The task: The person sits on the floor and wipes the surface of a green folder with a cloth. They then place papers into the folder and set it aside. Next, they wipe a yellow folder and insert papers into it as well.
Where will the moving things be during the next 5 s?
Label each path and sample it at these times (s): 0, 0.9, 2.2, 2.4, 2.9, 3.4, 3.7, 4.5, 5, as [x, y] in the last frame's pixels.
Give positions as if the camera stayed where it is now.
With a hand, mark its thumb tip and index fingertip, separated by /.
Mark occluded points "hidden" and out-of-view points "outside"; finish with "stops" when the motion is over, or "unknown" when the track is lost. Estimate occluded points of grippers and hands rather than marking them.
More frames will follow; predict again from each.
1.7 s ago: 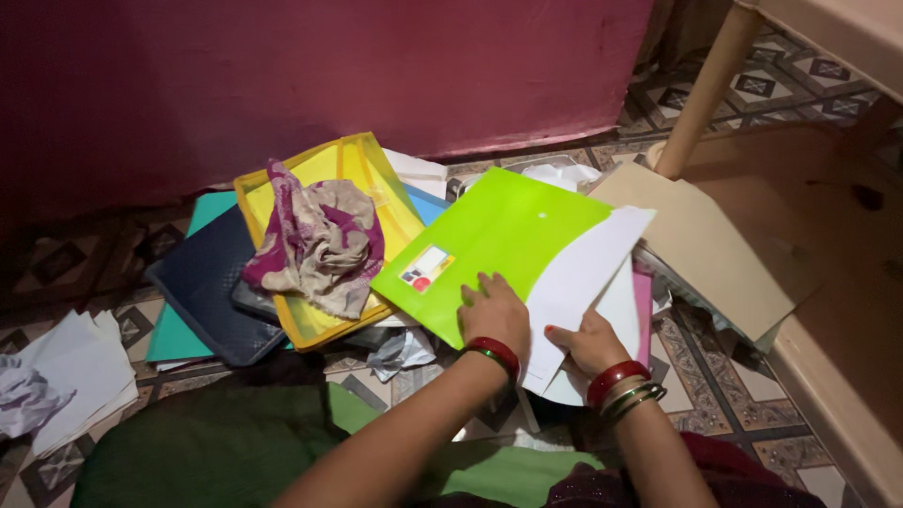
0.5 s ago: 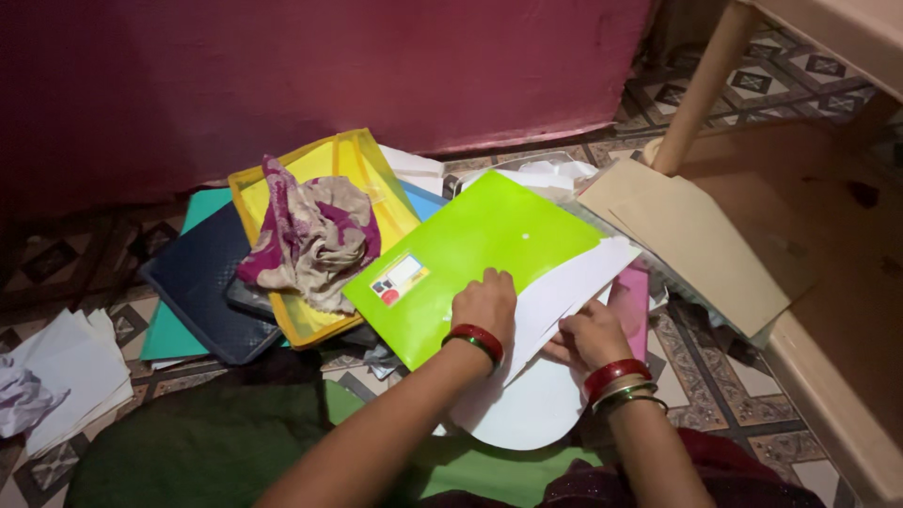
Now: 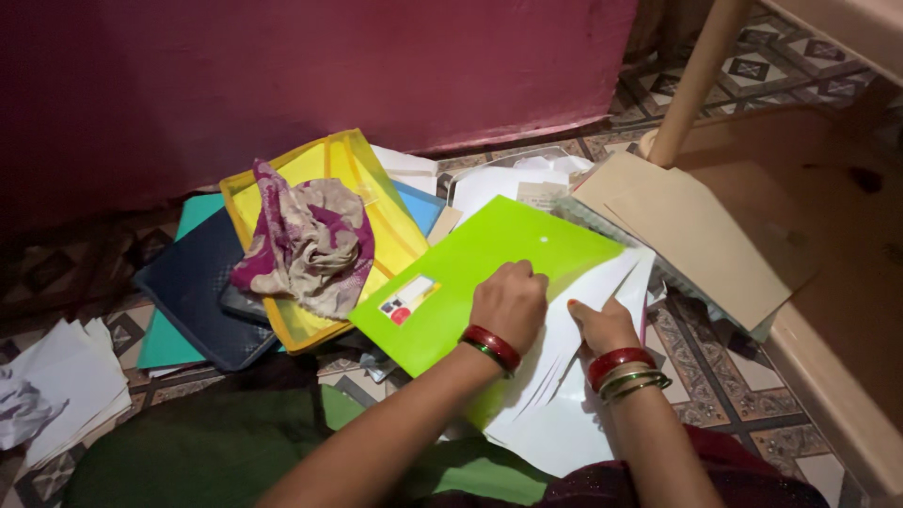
green folder with white flap: [491, 299] [512, 291] [506, 306] [499, 304] [498, 294] [501, 292] [501, 292] [493, 283] [491, 288]
thin bunch of white sheets: [562, 325] [541, 322] hidden hidden hidden hidden hidden hidden hidden
left hand: [533, 293]/[534, 296] [502, 345]/[490, 355] [501, 354]/[503, 327] [487, 356]/[482, 304] [465, 361]/[402, 321] [439, 363]/[404, 357] [445, 347]/[450, 353] [454, 346]/[483, 337] [451, 345]/[484, 337]
right hand: [568, 302]/[572, 303] [592, 284]/[589, 267] [614, 301]/[605, 312] [552, 333]/[552, 326] [479, 381]/[496, 338] [534, 342]/[547, 332] [527, 339]/[535, 336] [521, 338]/[532, 339] [506, 347]/[511, 343]

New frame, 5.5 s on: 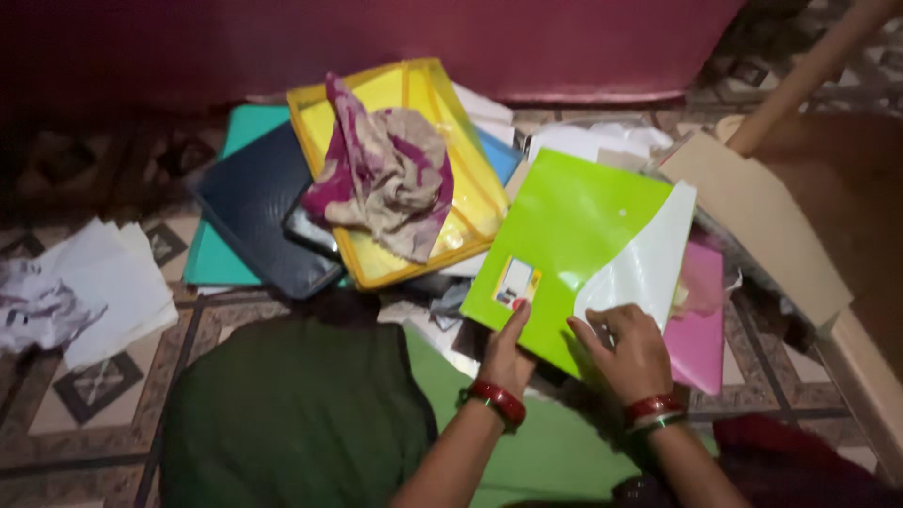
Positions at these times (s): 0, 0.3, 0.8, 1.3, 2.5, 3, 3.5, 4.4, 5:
green folder with white flap: [581, 257] [577, 274] [574, 280] [590, 280] outside outside outside outside outside
left hand: [524, 306]/[533, 296] [494, 313]/[441, 274] [537, 334]/[504, 282] [518, 333]/[486, 298] outside outside outside outside outside
right hand: [580, 328]/[594, 322] [629, 289]/[642, 261] [653, 277]/[676, 253] [668, 288]/[686, 263] outside outside outside outside outside

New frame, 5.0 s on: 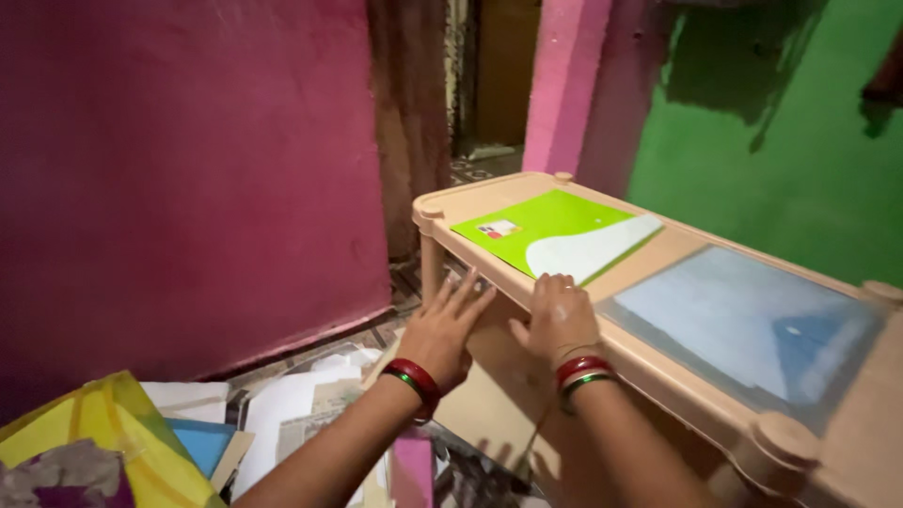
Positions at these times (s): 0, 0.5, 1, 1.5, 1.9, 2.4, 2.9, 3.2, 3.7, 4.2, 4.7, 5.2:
purple and beige cloth: [68, 477] [68, 477] [68, 477] [68, 477] [68, 477] outside [104, 495] [191, 489] [410, 499] [414, 491] stops
translucent yellow folder: [106, 437] [106, 437] [106, 437] [106, 437] [106, 437] [106, 437] [106, 437] [106, 437] [106, 437] [84, 506] [115, 505] [125, 481]
left hand: [460, 344]/[493, 286] [443, 381]/[492, 322] [391, 465]/[437, 400] outside/[187, 503] outside outside outside outside outside outside outside outside
right hand: [512, 317]/[546, 284] [504, 337]/[543, 299] [457, 421]/[472, 373] outside/[324, 489] outside outside outside outside outside outside/[132, 505] outside/[220, 471] [217, 475]/[242, 463]

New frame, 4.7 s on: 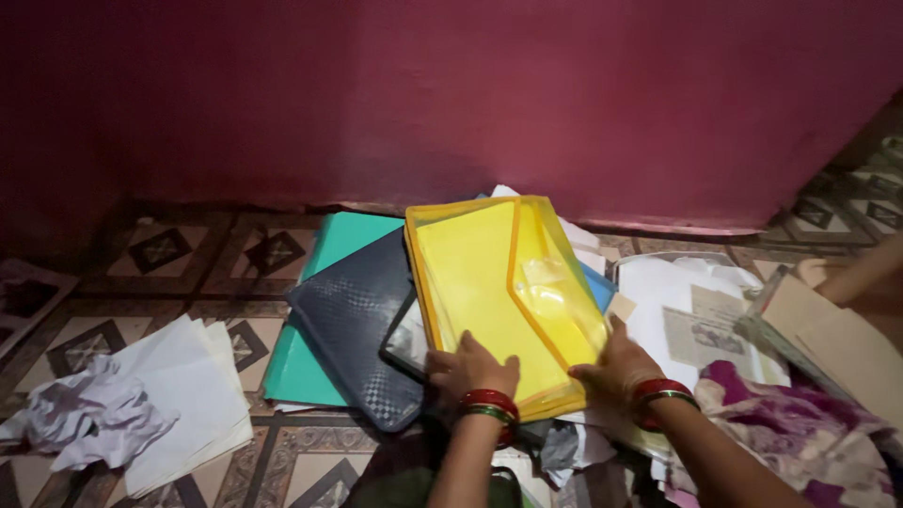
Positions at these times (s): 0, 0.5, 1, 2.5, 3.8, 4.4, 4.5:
translucent yellow folder: [508, 303] [520, 290] [611, 346] [612, 343] [609, 359] [632, 362] [628, 359]
left hand: [514, 361]/[463, 334] [507, 335]/[472, 302] [590, 413]/[564, 347] [593, 470]/[615, 390] [577, 478]/[579, 405] [655, 507]/[631, 419] [656, 494]/[636, 406]
right hand: [575, 370]/[606, 325] [613, 328]/[624, 328] [703, 406]/[724, 395] [703, 380]/[701, 382] [763, 433]/[818, 378] [744, 460]/[740, 410] [744, 457]/[739, 418]

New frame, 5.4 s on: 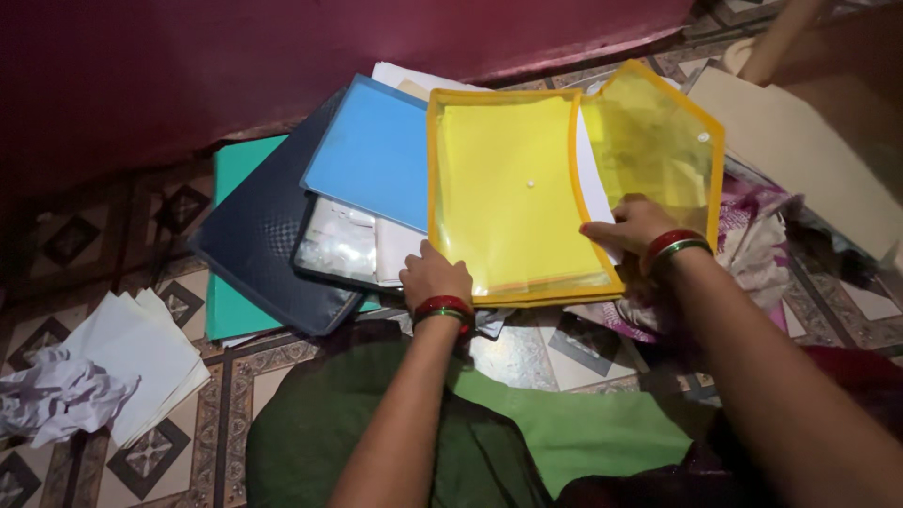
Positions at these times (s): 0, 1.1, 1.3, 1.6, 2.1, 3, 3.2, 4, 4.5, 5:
purple and beige cloth: [734, 254] [734, 254] [734, 254] [734, 254] [734, 254] [734, 254] [734, 254] [734, 254] [697, 278] [839, 223]
translucent yellow folder: [522, 195] [521, 198] [520, 197] [523, 198] [532, 204] [477, 165] [487, 167] [551, 179] [547, 182] [566, 175]
thick stack of white and pink papers: [588, 183] [587, 184] [594, 182] [648, 184] [664, 167] outside outside [810, 160] [798, 166] [798, 166]
left hand: [461, 264]/[427, 248] [446, 263]/[427, 258] [447, 265]/[428, 256] [449, 266]/[433, 255] [458, 255]/[459, 238] [456, 233]/[437, 225] [474, 257]/[444, 231] [492, 270]/[466, 222] [525, 325]/[527, 242] [548, 318]/[543, 241]
right hand: [586, 232]/[614, 232] [572, 256]/[592, 248] [595, 234]/[596, 227] [709, 220]/[700, 208] [707, 192]/[724, 175] [712, 19]/outside [726, 38]/outside [837, 215]/[818, 216] [641, 324]/[680, 254] [839, 207]/[880, 159]

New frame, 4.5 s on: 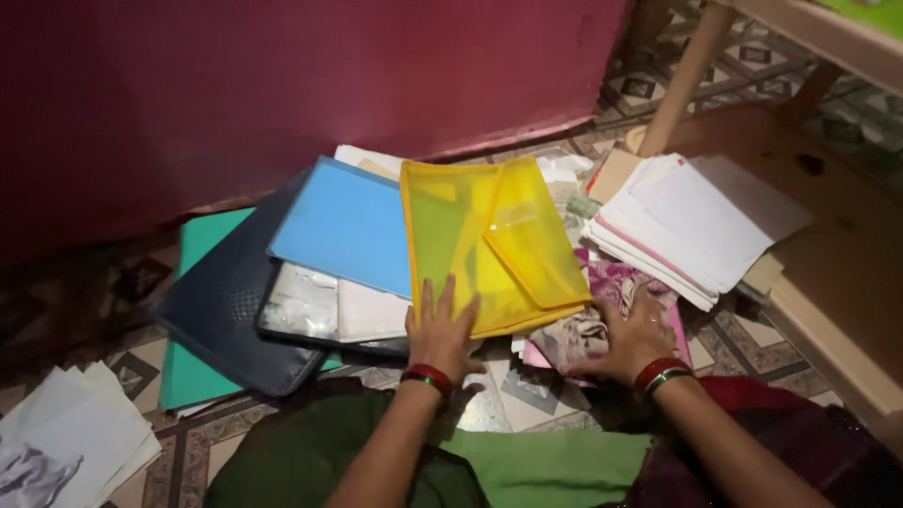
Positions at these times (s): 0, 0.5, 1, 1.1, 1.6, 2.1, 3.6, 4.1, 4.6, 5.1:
purple and beige cloth: [604, 317] [677, 308] [450, 210] [438, 168] [504, 134] [497, 136] [451, 166] [497, 169] [408, 135] [420, 143]
translucent yellow folder: [490, 247] [500, 241] [489, 262] [493, 245] [512, 238] [501, 235] [522, 248] [530, 254] [526, 252] [525, 246]
left hand: [479, 372]/[477, 297] [495, 361]/[486, 295] [444, 304]/[419, 257] [439, 293]/[416, 251] [447, 239]/[440, 216] [447, 206]/[446, 174] [421, 252]/[421, 247] [429, 257]/[429, 254] stops
right hand: [578, 365]/[604, 303] [696, 260]/[717, 225] [568, 199]/[558, 185] [562, 195]/[549, 174] [533, 277]/[529, 216] [541, 240]/[533, 229] [485, 285]/[471, 261] [533, 227]/[545, 212] [482, 230]/[483, 202] [478, 212]/[495, 195]

